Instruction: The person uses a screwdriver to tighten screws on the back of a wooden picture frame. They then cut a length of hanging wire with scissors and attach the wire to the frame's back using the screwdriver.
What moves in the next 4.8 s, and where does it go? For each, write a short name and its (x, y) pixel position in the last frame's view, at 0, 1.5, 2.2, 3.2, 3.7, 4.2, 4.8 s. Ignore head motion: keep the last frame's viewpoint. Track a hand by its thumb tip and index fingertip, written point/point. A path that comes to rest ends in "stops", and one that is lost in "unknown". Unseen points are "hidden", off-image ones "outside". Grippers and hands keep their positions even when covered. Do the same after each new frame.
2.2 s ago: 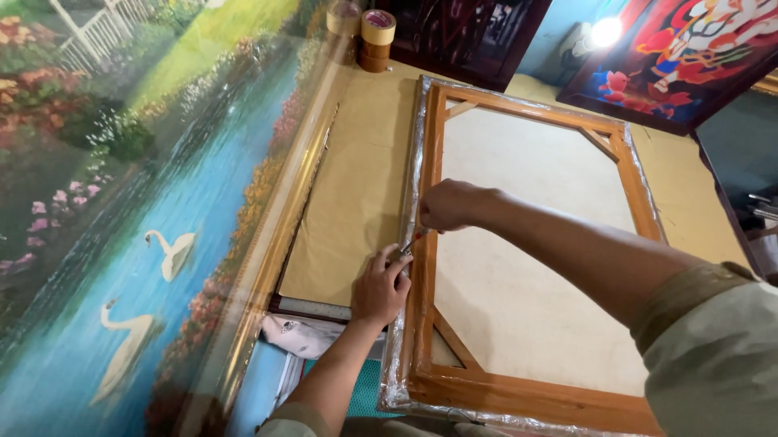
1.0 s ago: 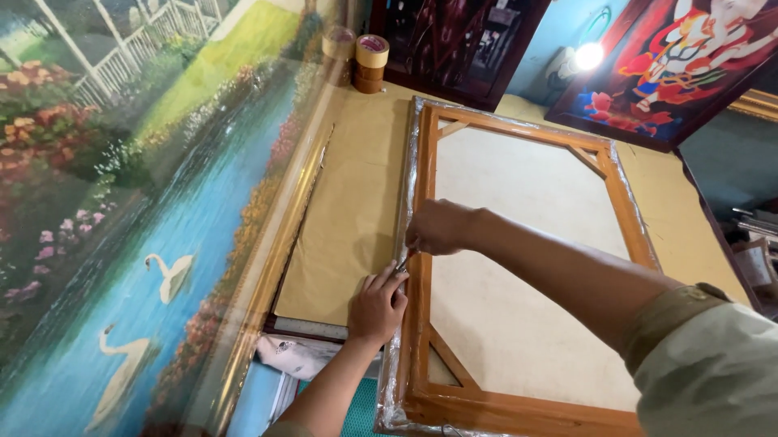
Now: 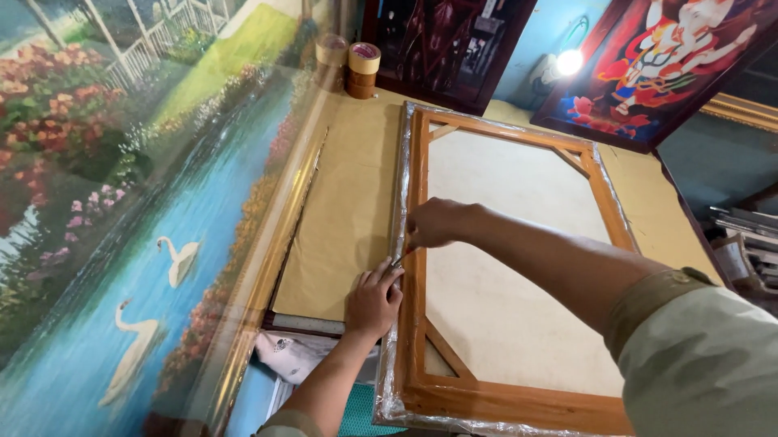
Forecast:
right hand: (406, 246)/(409, 235) (401, 246)/(399, 242) (407, 241)/(404, 241) (420, 242)/(399, 228) (417, 241)/(416, 240) (421, 237)/(409, 240) (427, 239)/(414, 244)

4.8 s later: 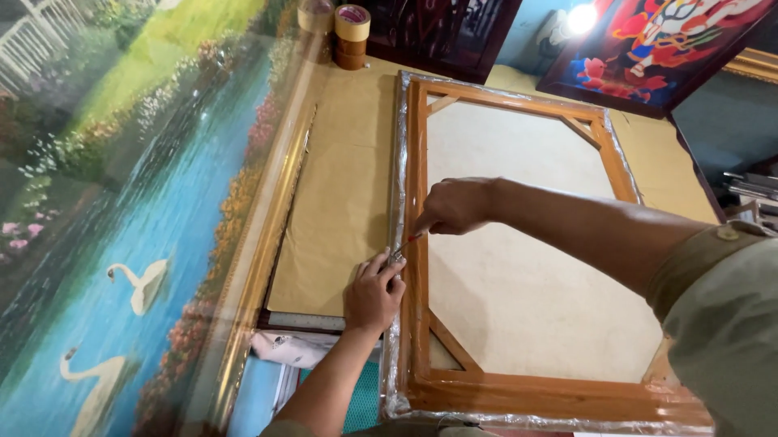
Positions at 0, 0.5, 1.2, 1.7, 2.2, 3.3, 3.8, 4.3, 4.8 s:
screwdriver with clear handle and red collar: (413, 237) (415, 236) (406, 239) (411, 236) (571, 322) (764, 334) (733, 311) stops
small white cloth bag holding a blue spool: hidden hidden hidden hidden hidden hidden (695, 393) (695, 393) (643, 380)
left hand: (394, 280)/(403, 261) (393, 280)/(403, 261) (393, 281)/(401, 263) (394, 281)/(402, 262) (471, 305)/(468, 283) outside outside outside outside/(714, 434)
right hand: (430, 231)/(415, 236) (435, 226)/(413, 235) (427, 229)/(408, 241) (410, 216)/(415, 222) (592, 346)/(570, 329) outside/(774, 341) outside outside/(774, 427) (670, 388)/(649, 377)

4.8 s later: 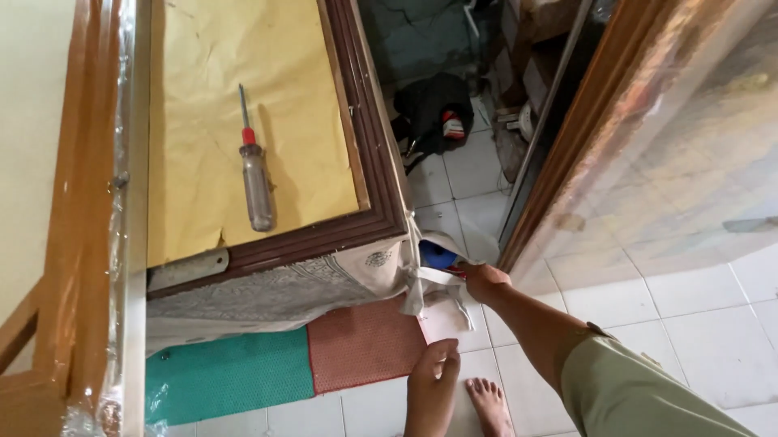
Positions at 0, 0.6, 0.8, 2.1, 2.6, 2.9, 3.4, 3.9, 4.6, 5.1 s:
red utility knife: hidden (456, 274) (459, 288) (473, 266) (468, 245) (475, 265) (494, 268) (501, 177) (542, 167) hidden
white hanging string: hidden (460, 298) (433, 293) (442, 265) (422, 271) (424, 283) (415, 262) hidden hidden hidden
small white cloth bag holding a blue spool: (440, 274) (439, 266) (437, 274) (454, 304) stops
left hand: (454, 355)/(460, 343) (445, 292)/(451, 289) (421, 297)/(432, 310) (430, 272)/(460, 287) (429, 283)/(459, 307) (439, 298)/(480, 331) unknown
right hand: (473, 275)/(454, 265) (484, 297)/(468, 306) (465, 268)/(452, 273) (469, 270)/(464, 273) (457, 250)/(448, 250) (460, 261)/(465, 253) (464, 310)/(474, 230) (449, 241)/(464, 143) (444, 194)/(467, 128) unknown

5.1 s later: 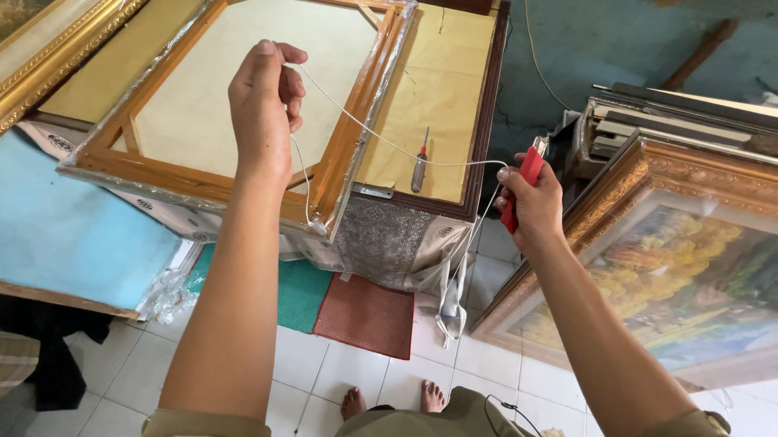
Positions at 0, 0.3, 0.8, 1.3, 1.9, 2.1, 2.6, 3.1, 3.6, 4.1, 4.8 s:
red utility knife: (525, 180) (523, 169) (527, 166) (540, 197) (516, 185) (511, 164) (468, 103) (428, 125) (400, 144) (438, 153) (518, 217)
white hanging string: (389, 142) (387, 144) (498, 170) (538, 137) (473, 127) (438, 127) (259, 58) (232, 89) (245, 128) (291, 127) (446, 116)
left hand: (269, 47)/(301, 64) (274, 35)/(306, 53) (496, 179)/(507, 182) (520, 121)/(523, 143) (449, 74)/(456, 100) (395, 76)/(410, 97) outside outside/(12, 13) (287, 75)/(305, 64) (460, 82)/(469, 100) outside/(412, 3)
right hand: (501, 173)/(516, 160) (498, 159)/(515, 146) (498, 166)/(512, 142) (517, 181)/(514, 172) (488, 176)/(493, 178) (487, 148)/(493, 152) (456, 85)/(454, 90) (419, 107)/(418, 119) (388, 127)/(391, 128) (465, 111)/(469, 134) (499, 199)/(499, 199)

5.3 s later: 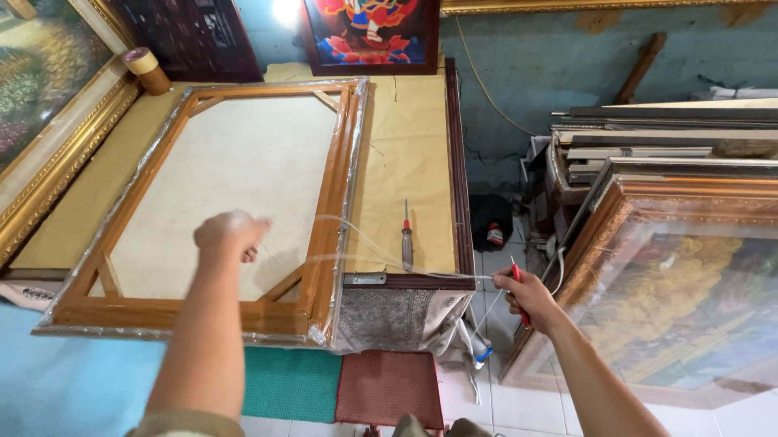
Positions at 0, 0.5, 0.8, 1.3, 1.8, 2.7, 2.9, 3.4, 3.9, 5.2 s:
red utility knife: (519, 291) (501, 285) (497, 295) (502, 290) (484, 311) (521, 276) (546, 254) (422, 242) (429, 239) (429, 239)
white hanging string: (377, 255) (375, 258) (417, 270) (360, 273) (360, 276) (356, 278) (348, 272) (319, 260) (272, 289) (62, 209)
left hand: (270, 225)/(256, 255) (463, 249)/(460, 264) (375, 252)/(371, 256) (457, 281)/(458, 292) (472, 286)/(471, 303) (484, 293)/(469, 307) (438, 270)/(442, 282) (353, 252)/(362, 243) (253, 283)/(263, 275) (62, 211)/(60, 203)
right hand: (491, 280)/(494, 278) (477, 277)/(475, 275) (472, 291)/(473, 290) (493, 294)/(504, 284) (476, 312)/(477, 310) (512, 276)/(515, 274) (536, 254)/(541, 247) (412, 223)/(409, 215) (269, 256)/(275, 249) (55, 210)/(72, 210)

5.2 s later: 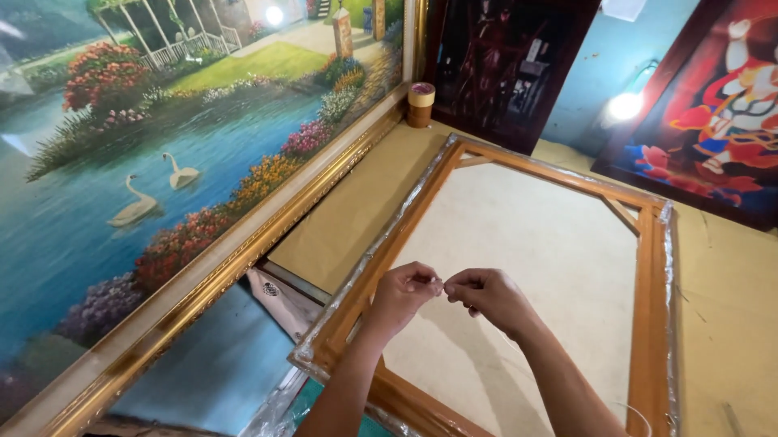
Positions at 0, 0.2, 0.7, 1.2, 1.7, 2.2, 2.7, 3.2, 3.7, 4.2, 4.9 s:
white hanging string: (441, 288) (411, 267) (486, 352) (470, 342) (469, 343) (375, 246) (459, 303) (498, 337) (476, 318) (549, 327) (588, 434)
left hand: (438, 289)/(440, 278) (407, 268)/(405, 258) (372, 259)/(370, 262) (354, 252)/(363, 245) (360, 256)/(366, 251) (378, 209)/(381, 212) (476, 282)/(482, 277) (478, 351)/(483, 332) (494, 337)/(491, 324) (504, 327)/(497, 320) (557, 406)/(535, 412)
right hand: (446, 293)/(445, 290) (418, 268)/(418, 276) (387, 249)/(389, 255) (368, 256)/(370, 259) (362, 253)/(364, 252) (391, 258)/(400, 271) (493, 319)/(487, 333) (557, 358)/(559, 339) (503, 333)/(524, 305) outside outside

